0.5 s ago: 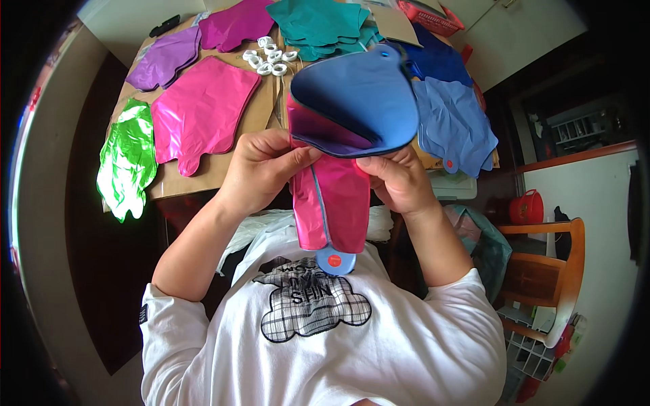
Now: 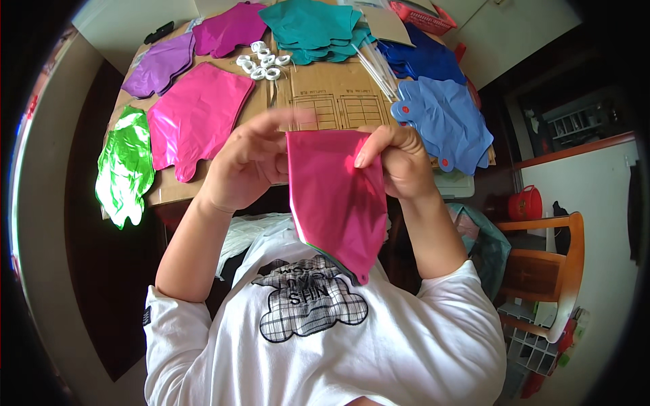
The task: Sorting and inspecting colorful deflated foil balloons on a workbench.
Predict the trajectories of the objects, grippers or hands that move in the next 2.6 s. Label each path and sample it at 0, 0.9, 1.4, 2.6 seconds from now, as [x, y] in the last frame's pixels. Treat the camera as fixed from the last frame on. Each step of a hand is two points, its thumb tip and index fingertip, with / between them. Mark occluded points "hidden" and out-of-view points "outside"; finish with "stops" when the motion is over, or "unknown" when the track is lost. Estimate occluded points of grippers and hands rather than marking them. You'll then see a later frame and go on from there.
folded bundle of pink and blue foil balloons: [336, 195] [342, 168] [322, 188] [332, 179]
left hand: [270, 127]/[311, 113] [280, 156]/[283, 164] [304, 177]/[309, 182] [296, 161]/[311, 161]
right hand: [368, 155]/[365, 162] [360, 173]/[353, 159] [350, 178]/[343, 189] [342, 179]/[338, 163]

